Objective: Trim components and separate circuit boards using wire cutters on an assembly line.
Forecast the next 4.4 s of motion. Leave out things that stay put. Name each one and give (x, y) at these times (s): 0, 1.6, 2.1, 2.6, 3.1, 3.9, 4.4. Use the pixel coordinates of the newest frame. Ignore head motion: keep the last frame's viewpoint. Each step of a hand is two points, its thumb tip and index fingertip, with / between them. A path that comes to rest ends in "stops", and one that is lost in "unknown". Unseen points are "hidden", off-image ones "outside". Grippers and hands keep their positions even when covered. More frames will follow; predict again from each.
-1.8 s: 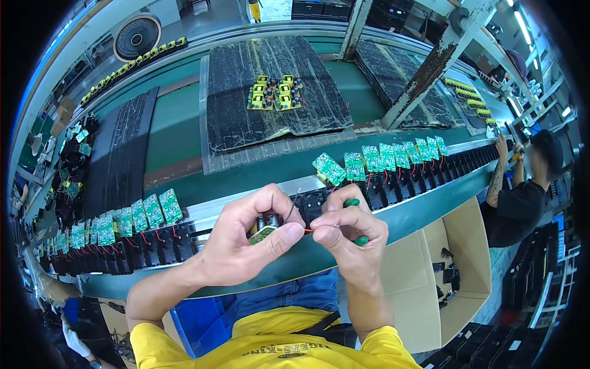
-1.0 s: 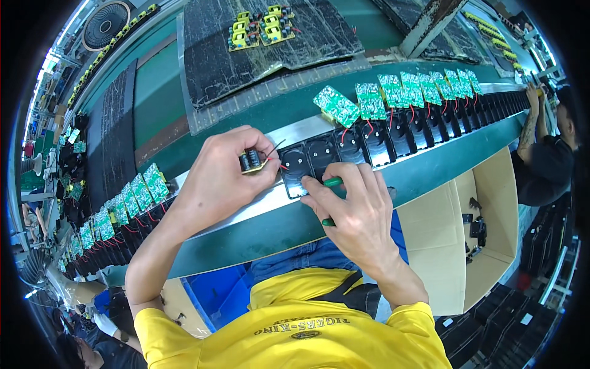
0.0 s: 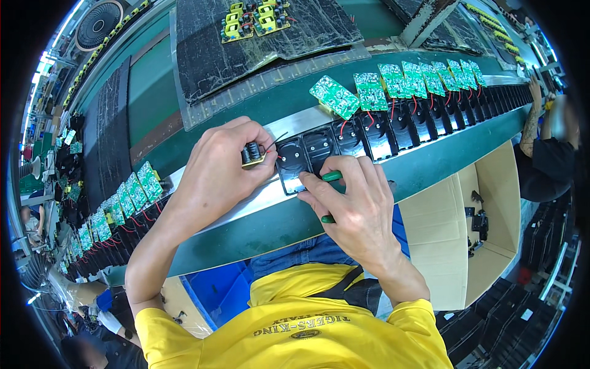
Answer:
green-handled wire cutters: (329, 196) (318, 128) (339, 192) (339, 192) (339, 191) (325, 134) (305, 147)
green and yellow circuit board: (252, 154) (257, 169) (265, 162) (271, 162) (271, 160) hidden hidden
left hand: (262, 159)/(260, 153) (265, 159)/(272, 156) (276, 156)/(276, 152) (277, 153)/(279, 151) (279, 154)/(278, 152) (284, 160)/(282, 157) (286, 159)/(285, 155)
right hand: (309, 191)/(308, 178) (349, 85)/(321, 76) (318, 187)/(317, 177) (316, 187)/(314, 177) (316, 187)/(315, 178) (350, 86)/(314, 95) (315, 96)/(295, 101)

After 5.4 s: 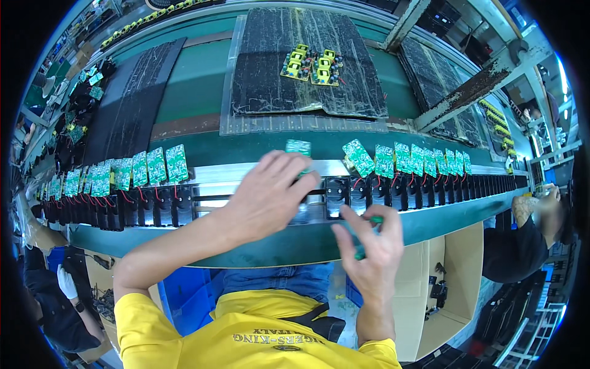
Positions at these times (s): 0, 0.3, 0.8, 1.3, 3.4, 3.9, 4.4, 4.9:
green-handled wire cutters: (369, 231) (401, 221) (371, 237) (412, 226) hidden hidden (356, 227) (385, 191)
green and yellow circuit board: (298, 152) (198, 158) (180, 158) stops
black plastic adapter housing: (297, 205) (204, 205) (209, 201) stops
green and yellow circuit board: (325, 77) (325, 77) (328, 77) (348, 116) (307, 176) (310, 181) (307, 178) (300, 187)
left hand: (293, 192)/(310, 180) (197, 194)/(215, 180) (316, 93)/(326, 77) (349, 127)/(353, 113) (317, 182)/(314, 178) (319, 185)/(316, 181) (315, 183)/(314, 179) (310, 189)/(316, 187)
right hand: (343, 228)/(345, 211) (360, 225)/(367, 210) (337, 234)/(340, 216) (370, 216)/(383, 196) unknown

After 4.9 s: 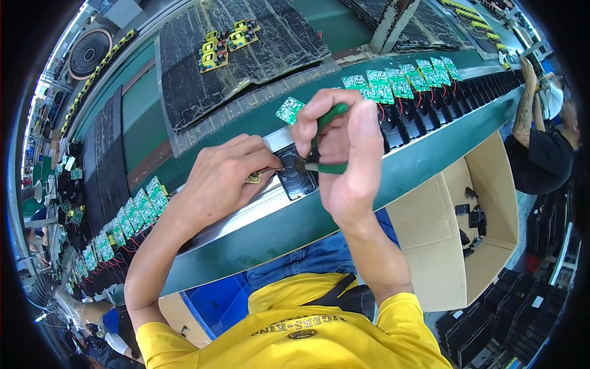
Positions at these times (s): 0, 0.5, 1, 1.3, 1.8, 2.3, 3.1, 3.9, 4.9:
green-handled wire cutters: (323, 150) (304, 147) (335, 156) (333, 195) (330, 197) (330, 197) (345, 163) (314, 151) (451, 135)
green and yellow circuit board: (254, 176) (256, 176) (259, 178) (263, 172) (272, 169) (279, 168) (280, 171) hidden (184, 179)
left hand: (266, 174)/(271, 168) (269, 172)/(274, 166) (266, 170)/(265, 167) (272, 172)/(268, 170) (279, 161)/(278, 162) (283, 160)/(280, 158) (283, 166)/(278, 166) (298, 164)/(293, 160) (323, 205)/(318, 170)
right hand: (330, 117)/(305, 108) (322, 93)/(299, 113) (339, 126)/(307, 108) (320, 194)/(313, 185) (315, 193)/(311, 187) (314, 193)/(312, 188) (314, 147)/(298, 119) (330, 104)/(318, 116) (429, 131)/(444, 99)

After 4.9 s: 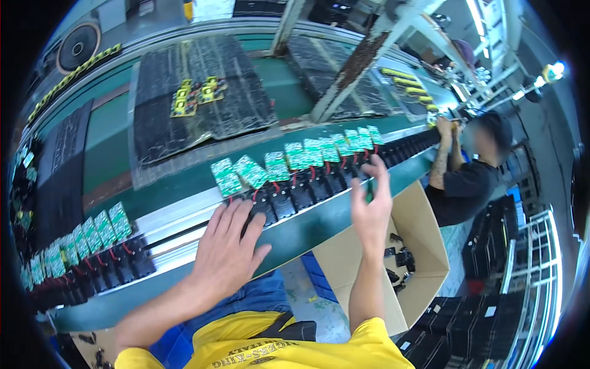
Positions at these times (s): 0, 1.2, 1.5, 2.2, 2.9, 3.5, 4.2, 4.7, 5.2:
green-handled wire cutters: (371, 189) (338, 208) (301, 256) (316, 243) (330, 243) (248, 329) (163, 308) (184, 313) (253, 270)
black plastic adapter housing: (240, 210) (171, 243) (171, 243) (171, 243) hidden hidden hidden hidden hidden
row of black housings with green boards: (315, 172) (259, 191) (245, 195) (235, 202) (228, 203) (147, 240) stops
bunch of green boards with black housings: hidden (309, 171) (309, 171) (290, 182) (296, 177) (196, 218) (95, 251) stops
left hand: (264, 245)/(262, 215) (254, 282)/(238, 253) (316, 269)/(305, 235) (309, 239)/(302, 222) (314, 233)/(310, 216) (254, 309)/(238, 303) (161, 291)/(140, 288) (186, 293)/(164, 287) (252, 260)/(240, 247)
right hand: (352, 187)/(366, 161) (320, 203)/(336, 173) (294, 277)/(292, 196) (277, 193)/(264, 149) (287, 189)/(279, 146) (186, 214)/(183, 160) (89, 254)/(82, 218) (144, 248)/(118, 186) (211, 217)/(196, 168)

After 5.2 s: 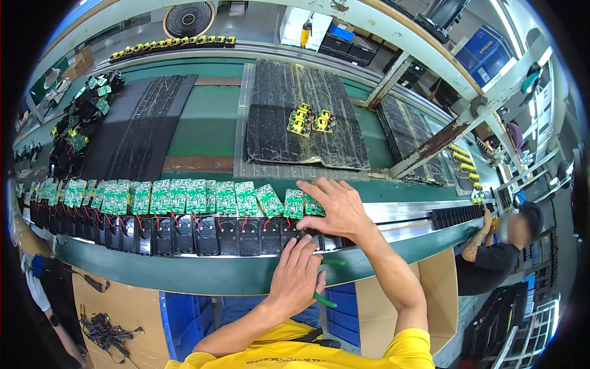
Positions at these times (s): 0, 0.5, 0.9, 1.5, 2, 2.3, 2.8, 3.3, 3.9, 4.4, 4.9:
green-handled wire cutters: (323, 280) (324, 283) (225, 291) (215, 280) (244, 282) (243, 289) (237, 287) (332, 292) (461, 226) (462, 215) (457, 221)
row of black housings with green boards: (271, 219) (271, 219) (271, 219) (271, 219) (271, 219) (271, 219) (260, 222) (260, 220) (231, 215) (130, 220) (106, 213)
bunch of green boards with black housings: (323, 220) (326, 215) (337, 218) (239, 213) (250, 216) (250, 216) (250, 216) hidden hidden hidden hidden
row of empty black housings: (458, 215) (458, 215) (458, 215) (458, 215) (458, 215) (458, 215) (458, 215) (458, 215) (458, 215) (414, 232) (396, 238)
left hand: (323, 271)/(320, 257) (323, 275)/(319, 261) (231, 276)/(221, 264) (215, 265)/(205, 254) (242, 263)/(241, 256) (240, 266)/(239, 262) (232, 267)/(233, 265) (331, 293)/(330, 275) (296, 235)/(296, 230) (198, 237)/(201, 234) (251, 158)/(258, 148)
right hand: (298, 226)/(301, 181) (305, 219)/(308, 175) (318, 218)/(323, 184) (232, 213)/(238, 178) (245, 200)/(249, 169) (288, 248)/(288, 230) (277, 261)/(275, 248) (322, 313)/(345, 260) (458, 219)/(457, 221) (459, 212)/(464, 210) (452, 217)/(457, 214)

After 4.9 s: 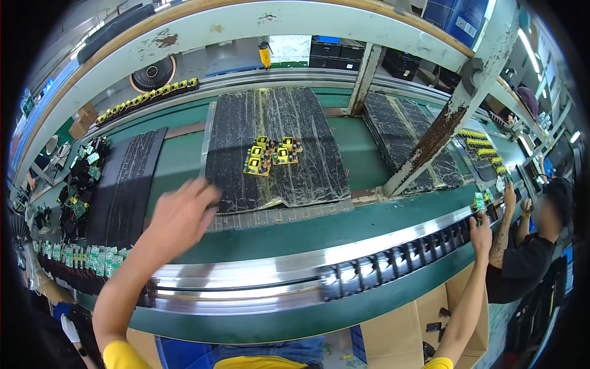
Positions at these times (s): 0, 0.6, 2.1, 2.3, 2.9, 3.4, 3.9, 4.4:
green-handled wire cutters: (479, 221) (453, 264) (283, 319) (277, 318) (277, 319) (276, 318) (278, 331) (266, 283)
green and yellow circuit board: (257, 167) (249, 171) (210, 292) (218, 284) (225, 282) (226, 281) (226, 284) (228, 290)
row of empty black housings: (406, 260) (351, 275) (340, 285) stops
left hand: (202, 216)/(205, 205) (251, 179)/(249, 165) (228, 297)/(227, 293) (231, 287)/(229, 284) (234, 286)/(233, 282) (231, 286)/(232, 282) (236, 287)/(237, 283) (233, 286)/(240, 284)
right hand: (473, 218)/(479, 213) (440, 256)/(440, 250) (264, 317)/(265, 306) (264, 313)/(265, 303) (262, 311)/(264, 303) (261, 311)/(263, 303) (251, 326)/(255, 301) (298, 253)/(270, 259)

